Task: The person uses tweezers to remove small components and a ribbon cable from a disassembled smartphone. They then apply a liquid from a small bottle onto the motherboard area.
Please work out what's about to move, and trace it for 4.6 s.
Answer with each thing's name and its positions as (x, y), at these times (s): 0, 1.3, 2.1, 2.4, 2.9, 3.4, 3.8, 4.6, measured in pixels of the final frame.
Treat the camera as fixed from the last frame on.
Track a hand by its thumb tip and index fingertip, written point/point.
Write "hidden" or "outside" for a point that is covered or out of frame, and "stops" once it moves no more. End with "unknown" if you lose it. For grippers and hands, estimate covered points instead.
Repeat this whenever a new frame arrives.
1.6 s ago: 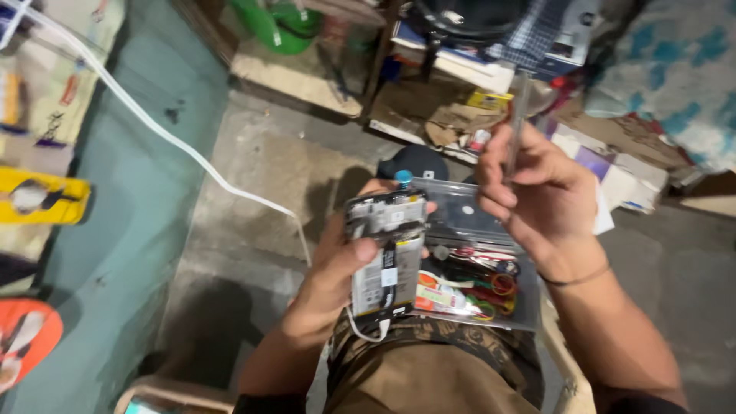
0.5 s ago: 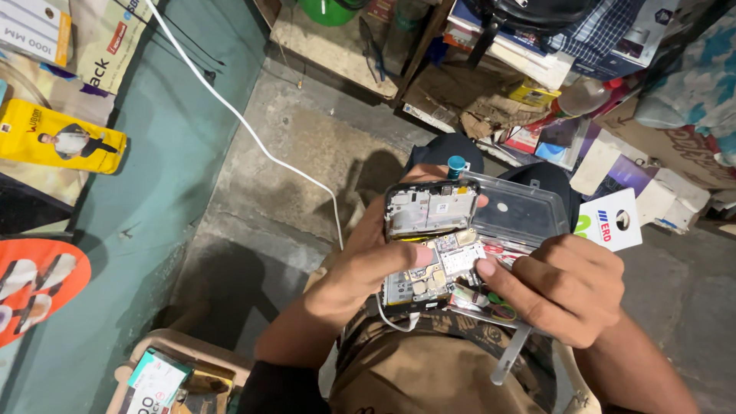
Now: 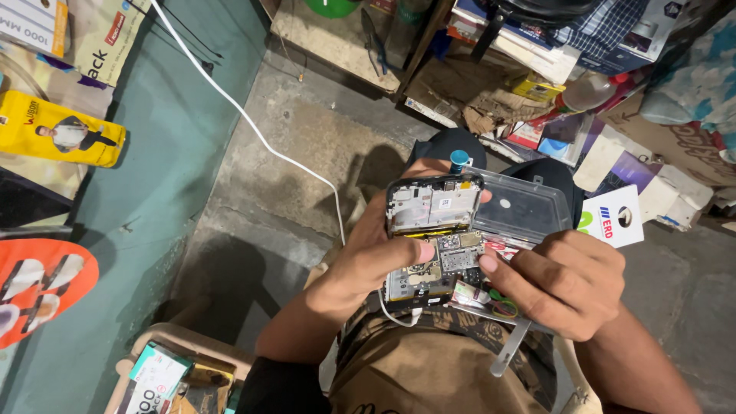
opened smartphone body with battery: (428, 238) (420, 235) (419, 236) (419, 236) (420, 239) (421, 234) (418, 228) (414, 221)
phone motherboard: (444, 255) (440, 249) (439, 250) (439, 249) (440, 250) (442, 247) (440, 241) (436, 234)
metal tweezers: (514, 339) (535, 302) (526, 302) (528, 300) (538, 300) (539, 294) (540, 301) hidden
blue-handled screwdriver: (459, 161) (443, 160) (441, 161) (442, 160) (443, 163) (443, 160) (439, 152) (430, 146)
left hand: (421, 255)/(461, 179) (426, 248)/(439, 175) (421, 246)/(437, 178) (423, 245)/(436, 177) (422, 248)/(437, 175) (423, 245)/(439, 169) (419, 232)/(441, 168) (415, 225)/(434, 160)
right hand: (488, 264)/(489, 260) (472, 282)/(508, 265) (466, 277)/(501, 264) (466, 280)/(502, 262) (473, 285)/(506, 266) (470, 276)/(510, 255) (483, 299)/(515, 266) (606, 308)/(557, 284)

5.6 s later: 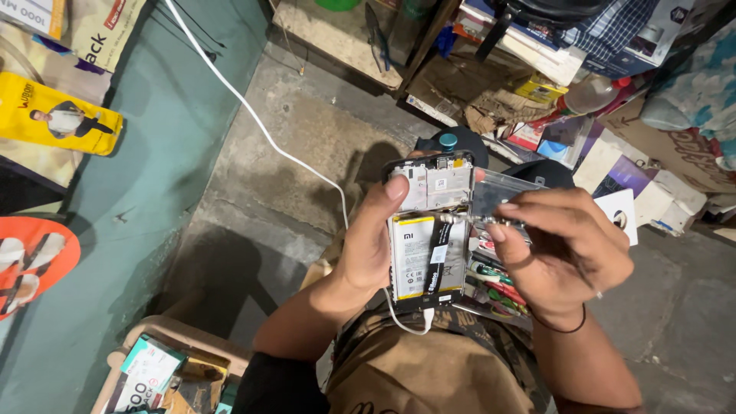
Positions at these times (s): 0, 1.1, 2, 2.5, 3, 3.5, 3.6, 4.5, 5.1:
opened smartphone body with battery: (429, 228) (428, 232) (349, 194) (430, 243) (434, 238) (434, 241) (434, 244) (449, 241) (445, 242)
phone motherboard: (485, 221) (435, 180) (309, 138) (435, 195) (446, 225) (483, 212) (498, 185) (475, 246) (461, 241)
metal tweezers: (578, 267) (550, 193) hidden hidden hidden (585, 229) (586, 205) (559, 193) (559, 195)
blue-handled screwdriver: (447, 141) (441, 144) (300, 99) (442, 157) (446, 151) (448, 154) (449, 155) (467, 155) (459, 156)
white charging cable: (277, 148) (276, 148) (250, 101) (263, 38) stops
left hand: (400, 177)/(464, 164) (422, 190)/(442, 163) (304, 150)/(356, 115) (430, 201)/(447, 175) (434, 239)/(440, 172) (440, 238)/(447, 178) (439, 241)/(448, 182) (454, 221)/(471, 179) (453, 235)/(462, 173)
right hand: (497, 219)/(516, 202) (478, 199)/(503, 176) (418, 309)/(424, 312) (480, 237)/(505, 179) (498, 227)/(517, 212) (501, 215)/(538, 211) (514, 207)/(549, 202) (501, 222)/(503, 206) (492, 207)/(502, 180)

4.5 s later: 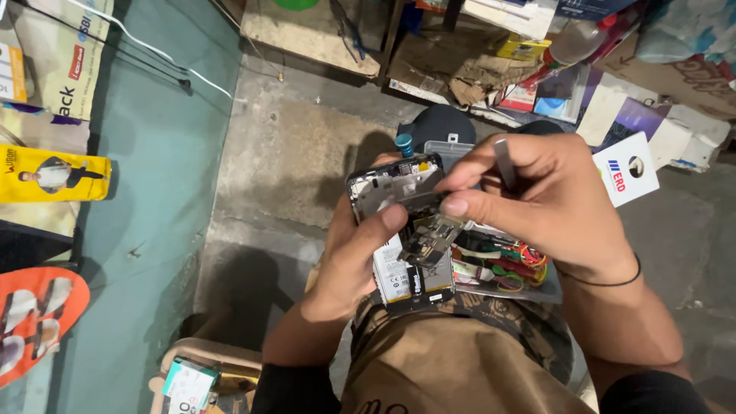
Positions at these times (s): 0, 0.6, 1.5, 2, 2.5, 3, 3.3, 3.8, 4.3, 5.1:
opened smartphone body with battery: (403, 232) (408, 231) (389, 210) (384, 211) (394, 213) (394, 212) (396, 215) (387, 232) (388, 237) (392, 240)
phone motherboard: (430, 232) (424, 227) (411, 200) (404, 202) (421, 207) (437, 216) (448, 226) (458, 243) (463, 247) (465, 253)
metal tweezers: (505, 164) (501, 167) (467, 192) (450, 205) (461, 201) (489, 204) (513, 209) hidden hidden hidden
blue-handled screwdriver: (405, 144) (406, 143) (379, 140) (363, 138) (376, 137) (385, 144) (395, 148) (402, 171) (409, 180) (410, 181)
left hand: (399, 213)/(419, 165) (413, 223)/(415, 159) (386, 206)/(404, 155) (375, 202)/(401, 153) (388, 206)/(408, 156) (407, 221)/(416, 168) (418, 232)/(419, 168) (427, 274)/(437, 203) (425, 277)/(440, 217) (434, 287)/(439, 217)
right hand: (453, 203)/(453, 187) (439, 190)/(445, 161) (408, 242)/(447, 194) (396, 241)/(441, 187) (428, 251)/(451, 190) (463, 263)/(465, 198) (478, 273)/(490, 203) (488, 287)/(508, 213) (485, 277)/(519, 221) (495, 288)/(536, 221)

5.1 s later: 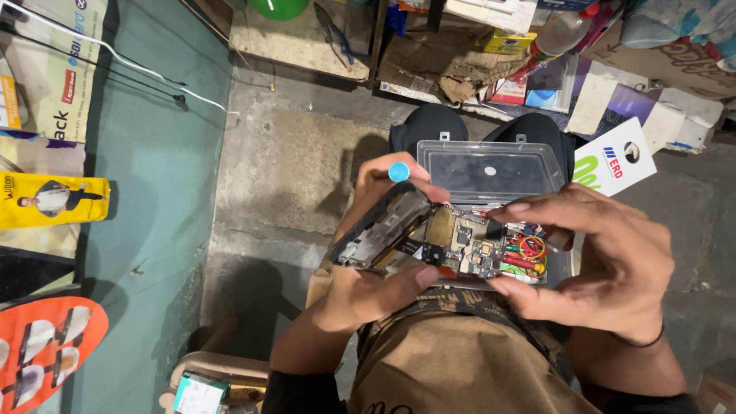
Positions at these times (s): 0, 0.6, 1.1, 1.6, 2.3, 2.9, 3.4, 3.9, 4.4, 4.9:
opened smartphone body with battery: (385, 233) (391, 221) (391, 219) (387, 235) (396, 246) (405, 255) (400, 257) (393, 273) (393, 265) (386, 255)
phone motherboard: (460, 241) (471, 230) (470, 230) (470, 248) (483, 260) (494, 272) (490, 273) (477, 278) (480, 265) (471, 253)
metal tweezers: hidden (570, 198) (569, 200) hidden hidden (635, 283) (624, 287) (618, 292) (612, 297) (574, 297)
blue-handled screwdriver: (399, 173) (402, 158) (403, 156) (403, 175) (413, 296) (423, 188) (427, 191) (421, 207) (410, 198) (395, 186)
left hand: (431, 277)/(430, 206) (433, 258)/(433, 196) (435, 252)/(432, 194) (431, 278)/(433, 201) (450, 329)/(446, 292) (446, 311)/(450, 229) (452, 310)/(454, 234) (442, 313)/(438, 211) (451, 308)/(446, 231) (448, 295)/(436, 220)
right hand: (492, 274)/(528, 203) (513, 261)/(540, 193) (512, 262)/(538, 193) (504, 294)/(539, 213) (550, 348)/(553, 326) (531, 318)/(582, 253) (516, 316)/(572, 244) outside/(685, 249) (590, 305)/(636, 288) (546, 300)/(590, 292)

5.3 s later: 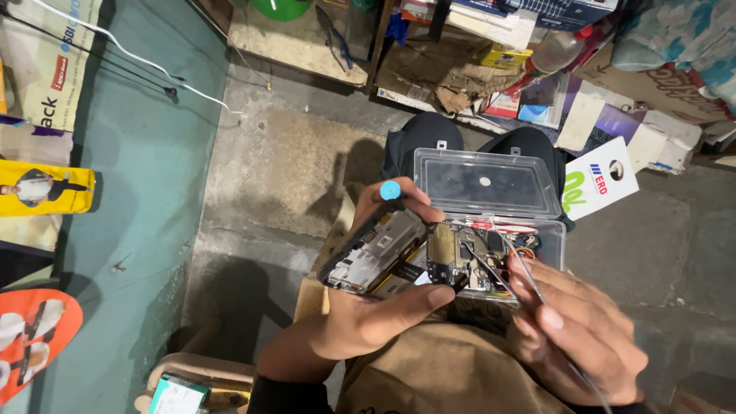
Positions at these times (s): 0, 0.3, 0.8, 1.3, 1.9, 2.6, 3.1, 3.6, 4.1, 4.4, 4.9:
opened smartphone body with battery: (385, 259) (382, 261) (380, 272) (373, 271) (369, 274) (364, 289) (370, 265) (370, 257) stops
phone motherboard: (465, 258) (463, 255) (455, 254) (451, 259) (452, 262) (449, 270) (440, 262) (433, 248) stops
metal tweezers: (538, 308) (534, 308) (519, 314) (523, 306) (538, 308) (531, 319) (590, 284) (562, 294) (523, 306) (513, 313) (514, 311)
blue-handled screwdriver: (390, 191) (382, 193) (374, 205) (366, 204) (360, 208) (358, 223) (358, 197) (353, 188) (349, 191) stops
left hand: (446, 296)/(413, 191) (449, 295)/(427, 223) (450, 300)/(418, 226) (442, 305)/(419, 233) (439, 312)/(411, 231) (436, 324)/(406, 241) (414, 300)/(402, 228) (409, 284)/(396, 216) (408, 284)/(390, 214) stops
right hand: (510, 305)/(552, 300) (504, 310)/(540, 300) (490, 311)/(520, 305) (496, 305)/(527, 306) (520, 311)/(552, 305) (512, 314)/(547, 316) (584, 300)/(609, 269) (542, 288)/(578, 280) (500, 294)/(529, 288) (475, 304)/(515, 298) (478, 305)/(511, 291)

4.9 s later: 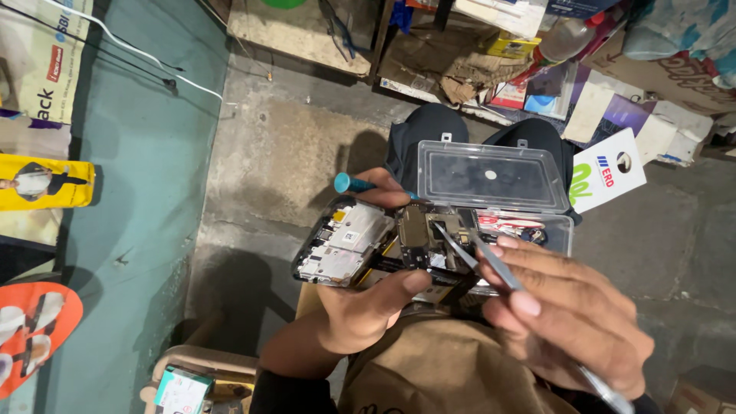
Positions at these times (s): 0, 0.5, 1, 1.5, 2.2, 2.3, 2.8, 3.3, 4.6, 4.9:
opened smartphone body with battery: (373, 253) (363, 254) (369, 261) (369, 266) (372, 269) (370, 269) (368, 267) (377, 259) (324, 152) (323, 152)
phone motherboard: (437, 239) (447, 244) (456, 260) (461, 265) (464, 263) (462, 263) (461, 261) (461, 249) (348, 154) (348, 155)
metal tweezers: (527, 308) (647, 221) (630, 243) (628, 242) (635, 261) (632, 272) (653, 270) (590, 290) (409, 169) (406, 166)
blue-handled screwdriver: (352, 184) (361, 185) (376, 194) (380, 197) (382, 200) (379, 202) (376, 199) (381, 192) (318, 100) (318, 100)
left hand: (419, 279)/(397, 210) (423, 293)/(407, 207) (424, 304)/(426, 223) (426, 307)/(429, 225) (431, 305)/(433, 227) (430, 305)/(432, 225) (428, 306)/(426, 227) (438, 294)/(428, 214) (324, 163)/(333, 114) (323, 163)/(334, 117)
right hand: (489, 301)/(524, 287) (680, 243)/(652, 228) (616, 259)/(612, 237) (628, 259)/(616, 232) (625, 275)/(621, 243) (622, 286)/(621, 251) (660, 292)/(670, 250) (585, 308)/(605, 275) (391, 171)/(403, 165) (392, 170)/(405, 160)

